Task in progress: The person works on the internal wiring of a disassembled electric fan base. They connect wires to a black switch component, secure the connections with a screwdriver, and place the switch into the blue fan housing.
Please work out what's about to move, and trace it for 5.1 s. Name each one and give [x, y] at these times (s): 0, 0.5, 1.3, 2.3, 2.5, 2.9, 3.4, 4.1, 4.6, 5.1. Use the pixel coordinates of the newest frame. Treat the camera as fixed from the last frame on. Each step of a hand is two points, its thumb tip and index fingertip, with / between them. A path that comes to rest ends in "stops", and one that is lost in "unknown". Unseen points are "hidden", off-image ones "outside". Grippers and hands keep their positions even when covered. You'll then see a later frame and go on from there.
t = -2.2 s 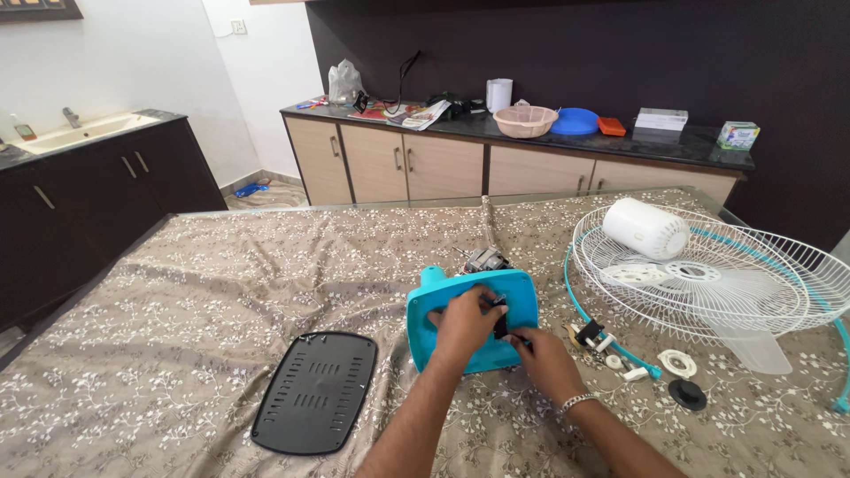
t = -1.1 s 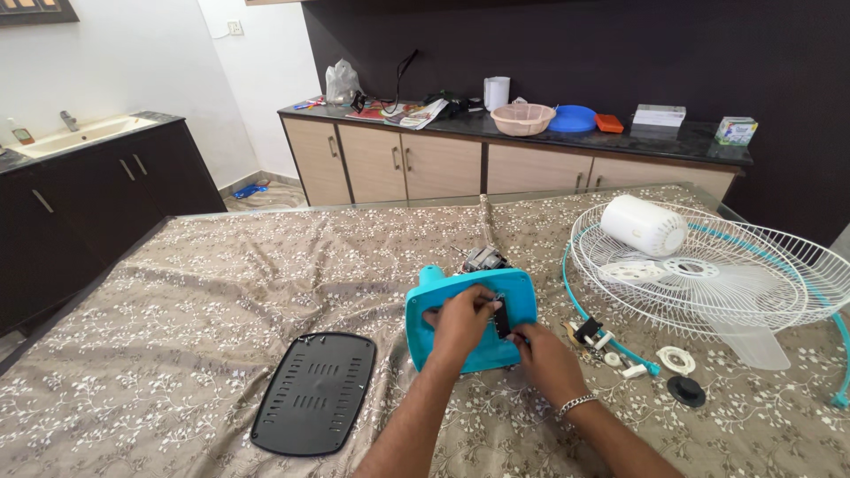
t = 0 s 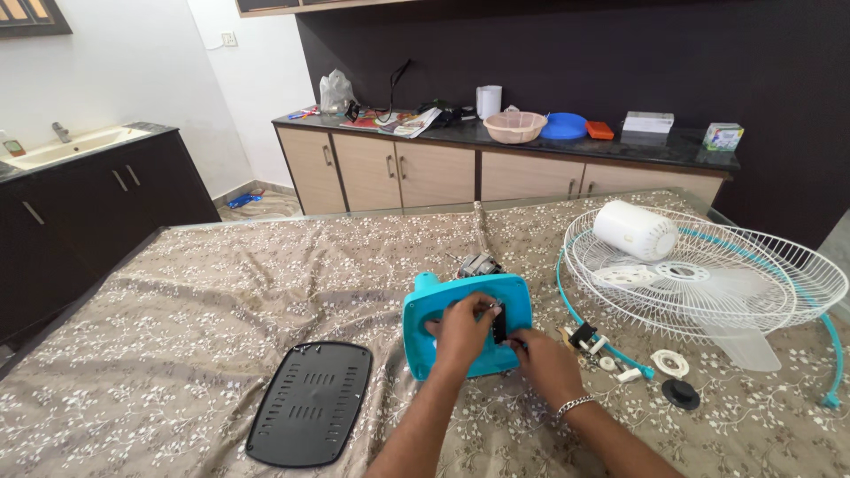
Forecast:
left hand: [496, 311]/[491, 303] [501, 314]/[495, 295] [504, 321]/[494, 297] [501, 327]/[492, 300] stops
right hand: [510, 344]/[513, 338] [521, 329]/[524, 324] [523, 341]/[534, 344] [509, 308]/[503, 306] [507, 307]/[502, 307] [506, 304]/[502, 305] [504, 304]/[504, 301] [499, 304]/[503, 301] stops

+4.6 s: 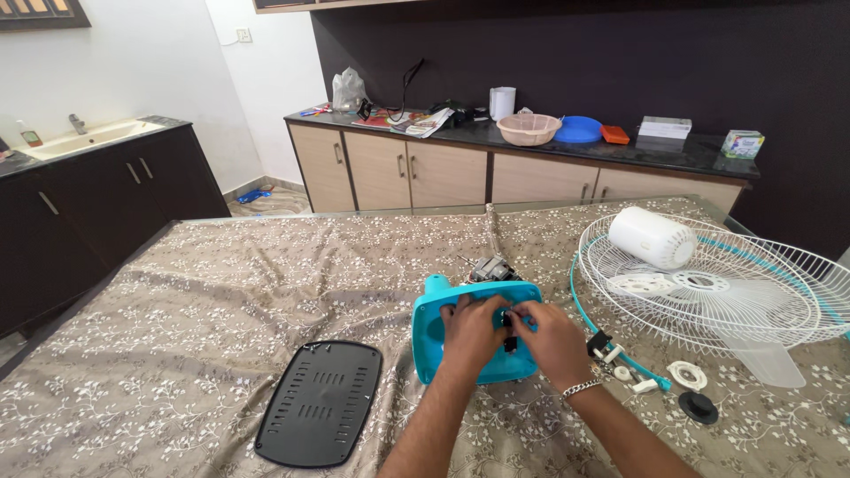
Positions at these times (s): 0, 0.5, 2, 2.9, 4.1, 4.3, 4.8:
green-handled screwdriver: hidden hidden [588, 396] [573, 333] [541, 334] stops
right hand: [513, 317]/[518, 311] [513, 318]/[519, 308] [543, 312]/[554, 319] [565, 340]/[566, 323] [532, 343]/[540, 324] stops

